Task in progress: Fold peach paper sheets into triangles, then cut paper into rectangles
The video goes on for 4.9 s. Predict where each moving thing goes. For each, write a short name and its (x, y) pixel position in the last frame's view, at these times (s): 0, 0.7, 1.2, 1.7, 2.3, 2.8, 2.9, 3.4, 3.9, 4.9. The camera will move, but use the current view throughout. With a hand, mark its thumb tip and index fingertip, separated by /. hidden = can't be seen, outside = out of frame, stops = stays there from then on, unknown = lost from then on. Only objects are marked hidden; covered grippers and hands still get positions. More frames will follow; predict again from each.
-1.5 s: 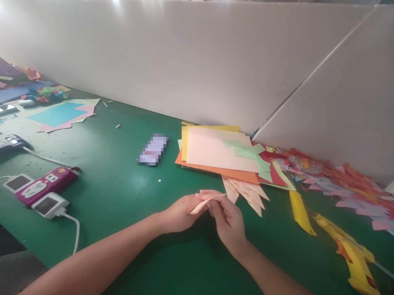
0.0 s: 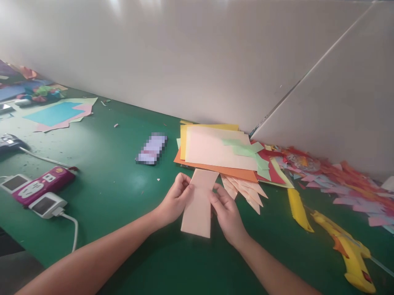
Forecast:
peach paper rectangle: (199, 204) (206, 216) (204, 218) (203, 220) (201, 221) (197, 222) (196, 222) (195, 219) stops
left hand: (196, 182)/(189, 187) (197, 188)/(193, 190) (194, 193)/(192, 191) (199, 190)/(196, 188) (200, 192)/(197, 189) (201, 196)/(197, 194) (201, 197)/(198, 196) (199, 197)/(195, 197) (200, 196)/(198, 193) (200, 193)/(191, 199)
right hand: (209, 191)/(204, 189) (214, 193)/(210, 197) (213, 193)/(211, 200) (211, 197)/(210, 205) (209, 197)/(208, 206) (204, 197)/(201, 198) (202, 198)/(202, 201) (203, 197)/(202, 202) (204, 197)/(204, 204) (205, 196)/(206, 204)

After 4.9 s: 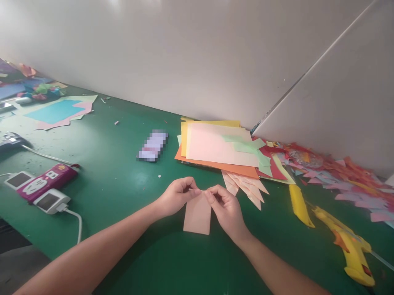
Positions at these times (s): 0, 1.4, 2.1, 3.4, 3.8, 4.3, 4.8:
peach paper rectangle: (198, 214) (200, 188) (201, 192) (173, 207) (172, 207) (171, 207) (177, 207)
left hand: (201, 189)/(192, 195) (193, 176)/(188, 171) (193, 175)/(190, 177) (173, 240)/(184, 218) (174, 240)/(184, 220) (175, 237)/(185, 220) (176, 223)/(186, 215)
right hand: (207, 192)/(207, 200) (212, 185)/(214, 175) (211, 183)/(218, 177) (189, 220)/(177, 208) (188, 211)/(169, 202) (184, 209)/(168, 199) (209, 220)/(195, 214)

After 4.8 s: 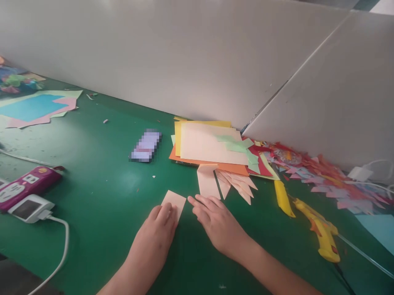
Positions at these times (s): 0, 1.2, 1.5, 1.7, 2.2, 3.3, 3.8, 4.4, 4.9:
peach paper rectangle: (173, 206) (174, 209) (172, 212) stops
yellow utility knife: (281, 193) (260, 185) (214, 242) (213, 240) (214, 238) (205, 229) (208, 230) (210, 228) (206, 224)
left hand: (173, 222)/(182, 215) (173, 221)/(176, 207) (167, 226)/(171, 209) (166, 227)/(171, 212) (166, 227)/(174, 210) (162, 231)/(181, 218) (167, 230)/(182, 218) stops
right hand: (205, 218)/(191, 213) (258, 192)/(257, 180) (222, 248)/(207, 233) (223, 248)/(206, 234) (221, 246)/(204, 233) (212, 239)/(200, 223) (215, 238)/(202, 224) (218, 236)/(203, 222) (213, 233)/(200, 218)

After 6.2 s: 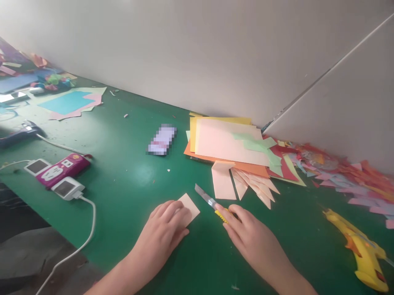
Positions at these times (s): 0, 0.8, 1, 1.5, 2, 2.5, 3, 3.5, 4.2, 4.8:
peach paper rectangle: (187, 211) (156, 185) (160, 188) (159, 195) (153, 191) (140, 188) stops
peach paper rectangle: (223, 181) (223, 181) (223, 181) (223, 181) (223, 181) (223, 181) (221, 179) (185, 238) (178, 236) (185, 215)
yellow utility knife: (220, 213) (224, 217) (225, 217) (224, 216) (227, 219) (230, 221) stops
left hand: (185, 226)/(190, 213) (159, 201)/(176, 193) (168, 205)/(169, 182) (165, 207)/(158, 189) (155, 211)/(149, 191) (160, 217)/(159, 190) (161, 214)/(161, 193) (174, 213)/(170, 191) (170, 211)/(182, 212) (183, 236)/(193, 218)
right hand: (229, 224)/(217, 205) (229, 226)/(219, 208) (229, 226)/(218, 208) (214, 233)/(203, 212) (169, 201)/(173, 184) (227, 196)/(221, 182) (231, 195)/(224, 190) (197, 256)/(190, 243) (197, 240)/(186, 222) (195, 232)/(188, 211)

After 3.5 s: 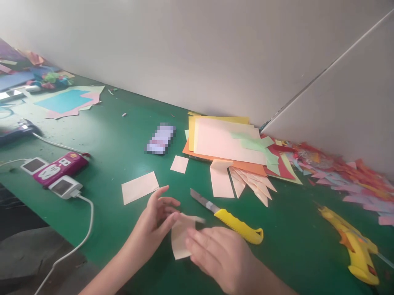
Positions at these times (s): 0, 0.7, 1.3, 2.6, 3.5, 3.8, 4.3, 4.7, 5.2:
peach paper rectangle: (183, 235) (176, 234) (183, 212) (182, 216) (184, 214) stops
yellow utility knife: (227, 217) (227, 217) (227, 217) (227, 217) (227, 217) (227, 217) (234, 212) (233, 208) (242, 211)
left hand: (172, 211)/(168, 190) (168, 209)/(180, 210) (181, 233)/(191, 216) (182, 238)/(183, 204) (181, 234)/(185, 211) (182, 233)/(192, 226) (183, 231)/(188, 225) (183, 231)/(186, 223) (186, 233)/(188, 208)
right hand: (195, 253)/(188, 240) (195, 237)/(184, 220) (193, 230)/(186, 209) (193, 236)/(193, 215) (204, 222)/(197, 213) (231, 228)/(232, 208) (243, 209)/(228, 207) (237, 207)/(229, 214) (244, 216)/(247, 224)

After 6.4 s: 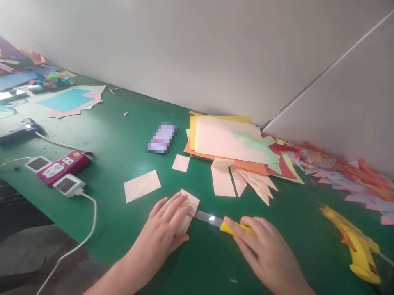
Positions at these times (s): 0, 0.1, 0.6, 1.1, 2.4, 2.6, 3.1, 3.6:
yellow utility knife: (228, 227) (225, 225) (220, 218) (222, 216) (222, 213) (219, 212) (215, 208) (222, 203)
left hand: (184, 229)/(192, 208) (184, 229)/(193, 209) (184, 230)/(192, 213) (185, 230)/(193, 212) (183, 230)/(192, 214) (183, 229)/(192, 213) (185, 229)/(193, 213) (184, 231)/(187, 219)
right hand: (239, 236)/(225, 218) (235, 234)/(222, 215) (228, 228)/(218, 208) (230, 226)/(219, 206) (232, 220)/(220, 204) (229, 219)/(216, 203) (226, 215)/(213, 200) (228, 213)/(219, 195)

